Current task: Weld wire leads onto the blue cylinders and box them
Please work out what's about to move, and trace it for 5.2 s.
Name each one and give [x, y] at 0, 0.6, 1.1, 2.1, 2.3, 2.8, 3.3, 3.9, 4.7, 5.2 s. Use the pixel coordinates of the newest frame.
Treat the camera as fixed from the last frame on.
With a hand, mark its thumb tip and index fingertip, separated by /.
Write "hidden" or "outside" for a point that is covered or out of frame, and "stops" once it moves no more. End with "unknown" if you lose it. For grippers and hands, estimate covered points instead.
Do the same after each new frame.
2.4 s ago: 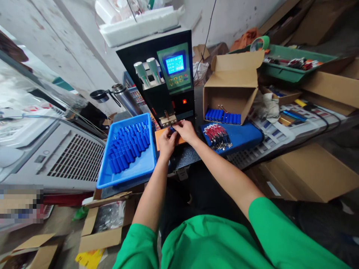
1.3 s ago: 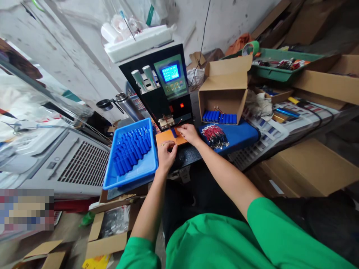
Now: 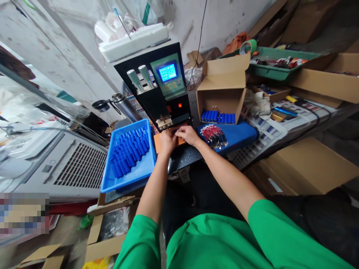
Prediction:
blue cylindrical battery: hidden [168, 133] [169, 133] [165, 134] [165, 134] [165, 134] [166, 135] [175, 135] [221, 112] [220, 112]
left hand: [176, 134]/[177, 130] [170, 134]/[166, 131] [173, 133]/[172, 133] [173, 134]/[172, 130] [173, 134]/[172, 130] [173, 133]/[172, 130] [174, 134]/[174, 132] stops
right hand: [175, 133]/[178, 136] [176, 128]/[181, 132] [175, 127]/[180, 131] [170, 127]/[172, 131] [170, 127]/[172, 131] [170, 127]/[172, 131] [172, 128]/[172, 131] [172, 135]/[173, 134] [216, 117]/[216, 113] [217, 115]/[216, 112]

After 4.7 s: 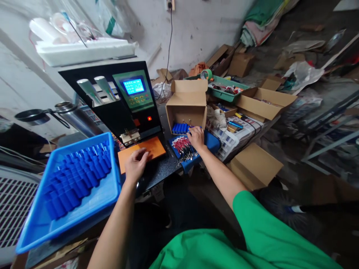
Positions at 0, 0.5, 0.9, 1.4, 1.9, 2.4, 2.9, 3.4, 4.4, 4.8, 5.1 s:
blue cylindrical battery: [190, 129] [190, 129] [198, 135] stops
blue cylindrical battery: hidden hidden hidden hidden hidden hidden hidden hidden [93, 188] [110, 167] [135, 153]
red and black wire lead: hidden hidden hidden hidden [188, 132] [186, 126] [159, 151] [147, 165] [157, 167] [160, 162] [162, 160]
right hand: [187, 132]/[187, 128] [189, 131]/[187, 127] [191, 135]/[190, 136] [189, 136]/[187, 135] [188, 130]/[187, 132] [184, 121]/[187, 128] [156, 147]/[161, 153] [147, 163]/[151, 161] [154, 166]/[159, 168] [157, 161]/[162, 163] [159, 158]/[163, 160]

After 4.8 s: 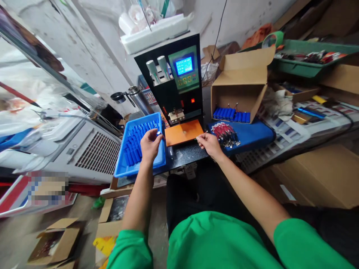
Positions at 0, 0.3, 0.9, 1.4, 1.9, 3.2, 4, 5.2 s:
blue cylindrical battery: [158, 134] [176, 127] [180, 126] [180, 126] [180, 126] [181, 126] [183, 126] [184, 131]
red and black wire lead: [197, 138] [199, 137] [187, 123] [182, 121] [182, 121] [186, 124] [188, 123] [189, 121]
left hand: [162, 134]/[157, 130] [181, 129]/[180, 127] [184, 127]/[185, 125] [184, 127]/[184, 123] [184, 127]/[184, 123] [184, 128]/[182, 124] [186, 137]/[186, 139] [187, 135]/[185, 125]
right hand: [195, 136]/[198, 140] [197, 134]/[200, 138] [186, 119]/[187, 123] [181, 120]/[182, 124] [180, 120]/[181, 124] [184, 122]/[189, 127] [185, 120]/[190, 126] [188, 118]/[192, 123]

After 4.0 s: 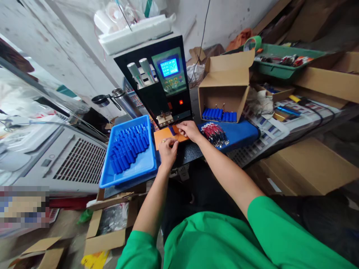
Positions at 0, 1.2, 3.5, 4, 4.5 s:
left hand: [177, 141]/[177, 143] [177, 138]/[175, 129] [173, 132]/[174, 133] stops
right hand: [174, 124]/[179, 129] [177, 122]/[181, 127] [169, 125]/[172, 128] [170, 124]/[172, 128] unknown

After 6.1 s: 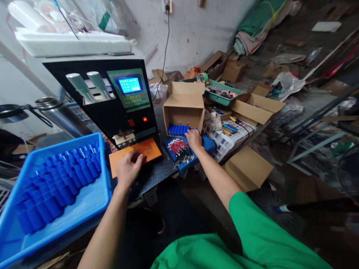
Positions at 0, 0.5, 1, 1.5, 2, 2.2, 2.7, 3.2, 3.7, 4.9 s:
blue cylindrical battery: [189, 131] [197, 139] stops
blue cylindrical battery: hidden hidden hidden hidden hidden hidden hidden [53, 210] [64, 208] [135, 154]
red and black wire lead: hidden hidden [186, 138] [181, 127] [152, 153] [148, 160] [140, 179] [150, 178] [152, 177] [145, 152]
left hand: [142, 154]/[139, 152] [142, 154]/[139, 152] [142, 155]/[140, 152] [142, 154]/[139, 152] [156, 161]/[155, 159] [150, 165]/[149, 166] [141, 180]/[140, 186] [70, 211]/[70, 193] [75, 206]/[73, 200] [140, 155]/[140, 155]
right hand: [186, 133]/[187, 130] [185, 138]/[184, 139] [187, 138]/[185, 139] [181, 129]/[182, 131] [150, 153]/[154, 154] [147, 159]/[149, 158] [138, 181]/[142, 181] [149, 176]/[151, 177] [150, 177]/[153, 178] [145, 149]/[147, 151]

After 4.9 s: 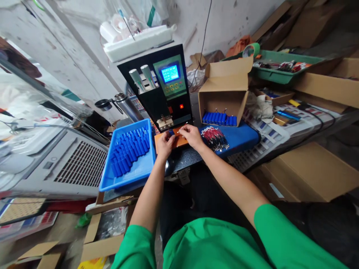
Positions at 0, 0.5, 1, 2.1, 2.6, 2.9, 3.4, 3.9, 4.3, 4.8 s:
red and black wire lead: [178, 132] [173, 129] [173, 128] [176, 131] [177, 131] [176, 132] [177, 132] [180, 130] [179, 129] [176, 129]
left hand: [175, 135]/[175, 135] [174, 135]/[174, 134] [174, 135]/[174, 135] [174, 134]/[173, 134] [172, 143]/[172, 145] [172, 139]/[172, 141] [173, 139]/[172, 139] [178, 140]/[176, 131] [175, 134]/[174, 134] [175, 135]/[175, 133]
right hand: [179, 129]/[180, 132] [172, 129]/[173, 131] [171, 128]/[172, 131] [176, 131]/[180, 135] [176, 130]/[180, 135] [175, 133]/[178, 136] [176, 132]/[178, 134] [178, 128]/[181, 131] [176, 127]/[180, 132] [173, 126]/[177, 131]

